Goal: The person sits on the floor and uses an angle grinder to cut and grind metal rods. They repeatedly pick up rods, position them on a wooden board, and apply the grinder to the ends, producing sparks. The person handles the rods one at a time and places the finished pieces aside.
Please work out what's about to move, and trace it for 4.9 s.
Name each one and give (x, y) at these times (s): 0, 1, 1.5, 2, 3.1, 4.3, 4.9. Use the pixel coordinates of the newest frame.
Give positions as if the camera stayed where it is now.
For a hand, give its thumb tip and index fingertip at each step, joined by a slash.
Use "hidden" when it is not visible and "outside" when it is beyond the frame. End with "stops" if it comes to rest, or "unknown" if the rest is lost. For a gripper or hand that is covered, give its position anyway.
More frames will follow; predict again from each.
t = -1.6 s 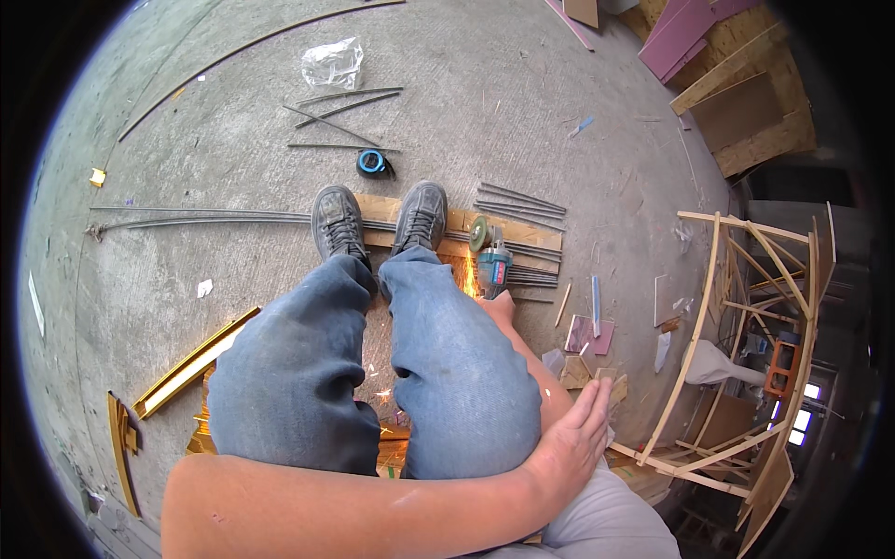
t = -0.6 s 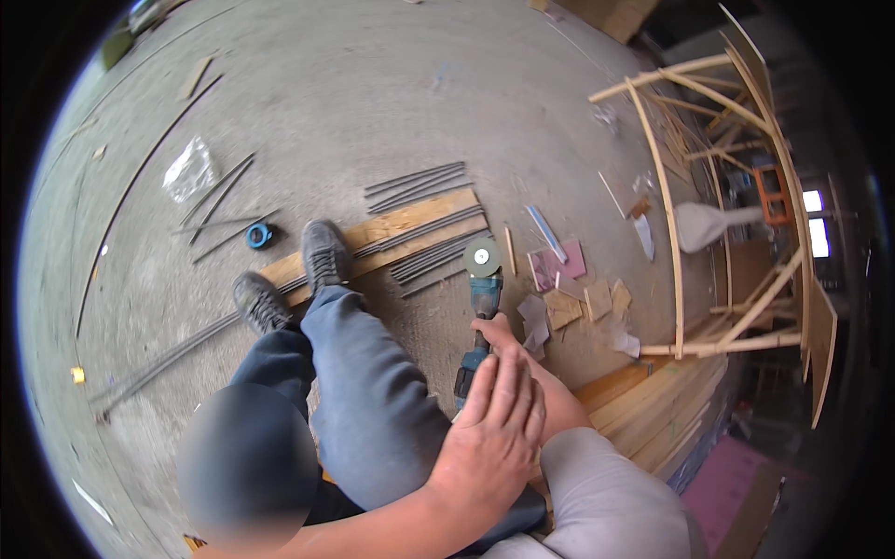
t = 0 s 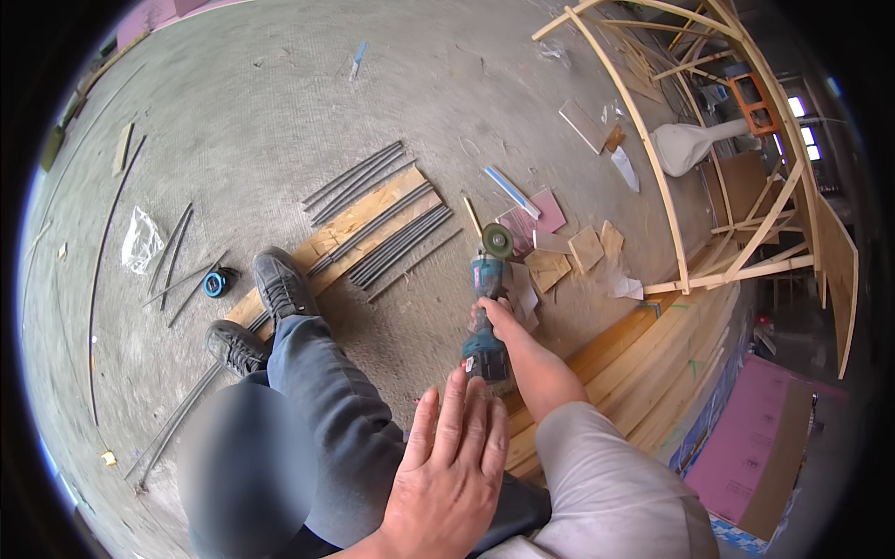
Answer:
teal cordless angle grinder: (488, 296) (471, 290) stops
bunch of short metal rods: (387, 214) (377, 219) (397, 241) (409, 243) stops
pair of long metal rods: (207, 380) (207, 380) (220, 377) (217, 392) (157, 421) stops
long thin metal rod: hidden hidden hidden hidden (271, 362) (316, 295) (322, 291)
left hand: (496, 475)/(497, 409) (192, 391)/(185, 379) (214, 378)/(211, 368) (231, 365)/(229, 364) (196, 426)/(190, 414) (206, 397)/(204, 388) (218, 378)/(220, 372)
right hand: (475, 303)/(475, 306) (365, 241)/(355, 230) (393, 261)/(387, 259) (378, 315)/(376, 306) (364, 323)/(370, 320) (338, 252)/(347, 270) (345, 247)/(351, 269)

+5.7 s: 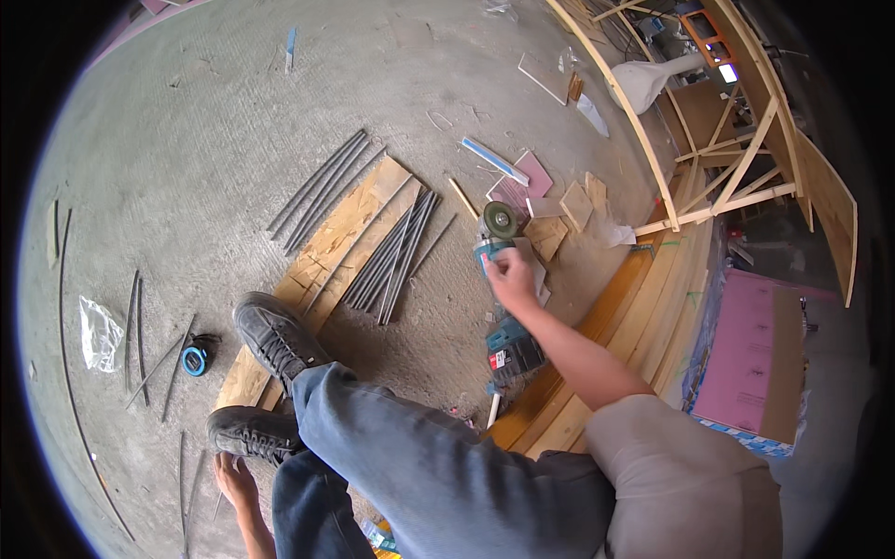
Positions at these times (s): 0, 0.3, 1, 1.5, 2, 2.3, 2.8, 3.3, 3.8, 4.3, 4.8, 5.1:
teal cordless angle grinder: (506, 289) (493, 292) (491, 270) (403, 284) (396, 286) (397, 286) (397, 288) (394, 287) stops
left hand: (238, 464)/(232, 453) (220, 491)/(216, 482) (611, 515)/(608, 502) (595, 499)/(579, 491) (602, 500)/(585, 491) (604, 500)/(587, 492) (604, 497)/(588, 490) (604, 496)/(588, 489) stops
right hand: (485, 262)/(498, 259) (493, 293)/(493, 295) (473, 276)/(477, 270) (394, 298)/(404, 276) stops

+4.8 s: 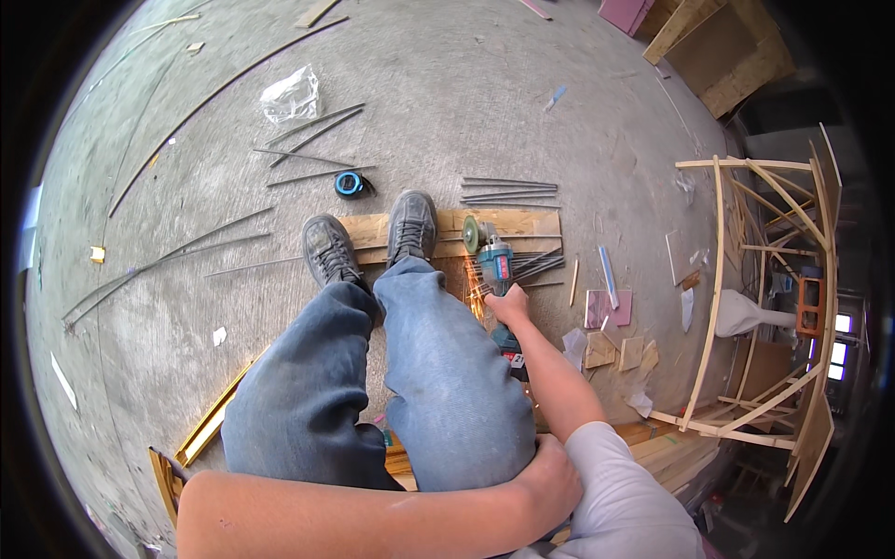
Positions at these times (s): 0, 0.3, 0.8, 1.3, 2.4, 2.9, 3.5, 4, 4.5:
teal cordless angle grinder: (501, 284) (499, 280) (501, 278) (502, 278) (499, 288) (543, 331) (592, 359) (565, 346) (562, 336)
long thin metal rod: (373, 249) (373, 249) (373, 249) (373, 249) (373, 249) (373, 249) (373, 249) (358, 249) (333, 249)
left hand: (553, 491)/(548, 474) (553, 492)/(547, 475) (555, 493)/(549, 477) (558, 494)/(550, 479) (556, 495)/(551, 477) (536, 483)/(537, 463) (533, 538)/(553, 509) (341, 261)/(340, 248) (324, 267)/(332, 256)
right hand: (489, 296)/(503, 295) (487, 292)/(503, 291) (487, 289)/(505, 288) (488, 290)/(504, 290) (487, 303)/(503, 301) (531, 331)/(534, 333) (586, 356)/(582, 357) (557, 343)/(557, 346) (556, 331)/(556, 334)

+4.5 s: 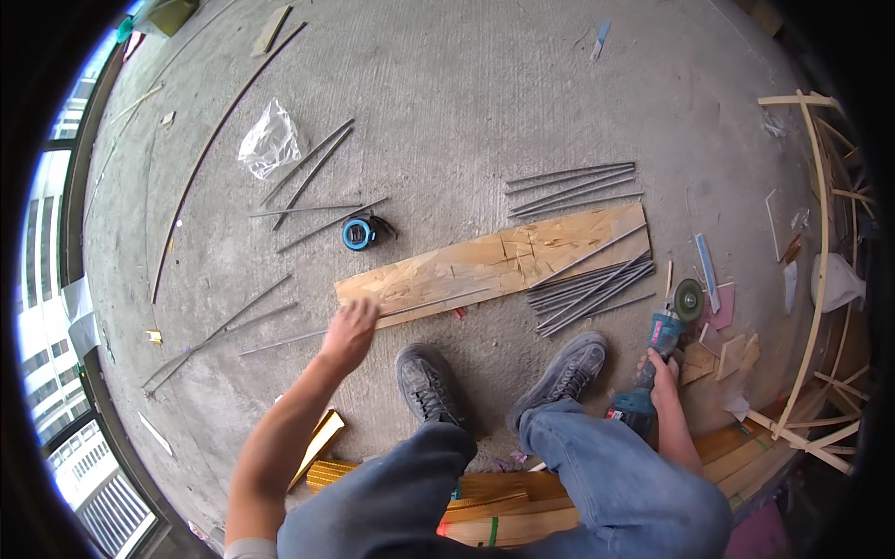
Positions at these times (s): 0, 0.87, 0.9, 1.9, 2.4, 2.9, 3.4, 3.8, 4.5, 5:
teal cordless angle grinder: (656, 356) (576, 252) (569, 259) (495, 311) (497, 313) (491, 314) stops
long thin metal rod: (364, 320) (338, 367) stops
bunch of four short metal rods: (313, 189) (313, 189) (313, 189) (325, 167) (322, 178) (329, 204) (344, 212) (353, 217) (678, 361) (658, 372)
left hand: (367, 326)/(373, 312) (435, 311)/(432, 277) (436, 308)/(433, 270) (323, 196)/(320, 185) (322, 206)/(305, 178) (319, 230)/(306, 209) (328, 234)/(324, 223) (349, 250)/(350, 244) (473, 321)/(466, 317) (492, 304)/(492, 320)
right hand: (650, 348)/(650, 350) (555, 247)/(561, 249) (544, 251)/(549, 253) (477, 316)/(504, 315) (481, 345)/(506, 329) (512, 344)/(522, 332) (542, 353)/(544, 354) (565, 340)/(556, 332) (654, 347)/(649, 359) (635, 372)/(641, 378)

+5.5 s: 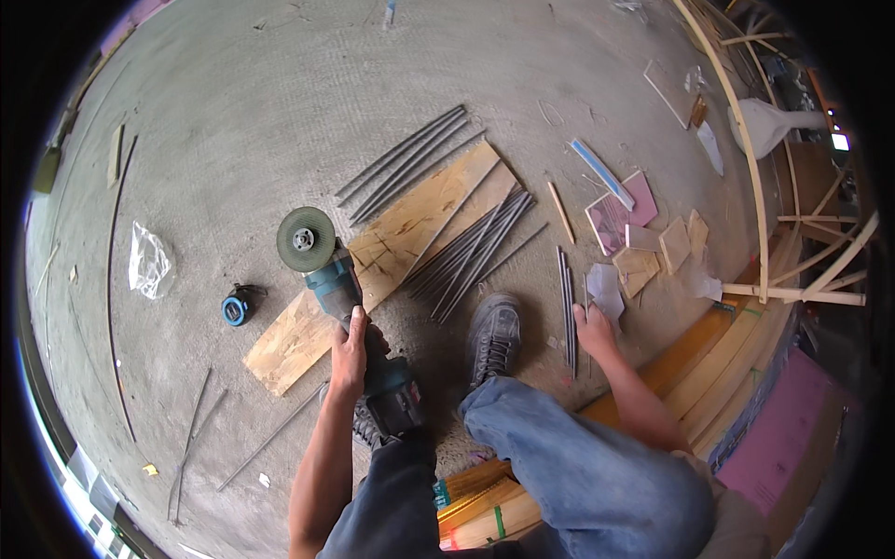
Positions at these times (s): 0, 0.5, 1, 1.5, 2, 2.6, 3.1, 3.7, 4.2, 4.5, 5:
teal cordless angle grinder: (351, 316) (321, 291) (351, 290) (342, 288) (347, 286) (348, 285) (347, 285) (347, 284) hidden hidden hidden
short metal rod: (454, 214) (449, 224) (501, 265) (509, 318) (491, 265) (486, 245) (490, 238) stops
left hand: (358, 306)/(370, 326) (341, 313)/(330, 306) (351, 313)/(338, 288) (356, 301)/(331, 287) stops
right hand: (576, 306)/(584, 310) (459, 227)/(445, 221) (494, 270)/(493, 260) (505, 324)/(506, 326) (493, 269)/(494, 278) (482, 242)/(487, 240) (485, 237)/(490, 231) (486, 239)/(490, 236) (491, 242)/(493, 237) stops

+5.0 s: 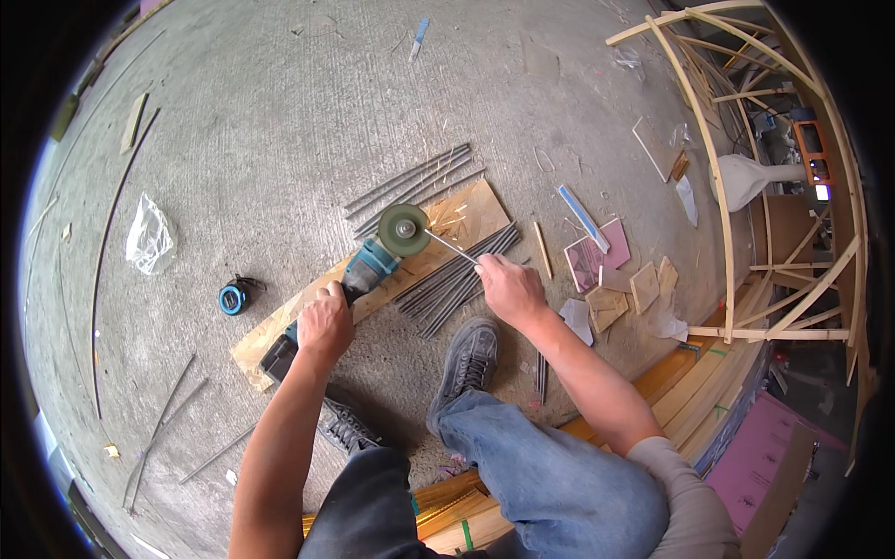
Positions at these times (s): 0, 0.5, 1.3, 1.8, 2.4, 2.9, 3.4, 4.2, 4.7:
short metal rod: (482, 266) (484, 268) (484, 271) (485, 274) (530, 295) (518, 293) (501, 259) stops
right hand: (479, 266)/(487, 267) (480, 267)/(485, 266) (480, 267)/(480, 278) (481, 264)/(480, 284) (530, 264)/(522, 241) (506, 293)/(514, 304) (503, 262)/(506, 260) (490, 261)/(493, 248) (488, 260)/(487, 252)

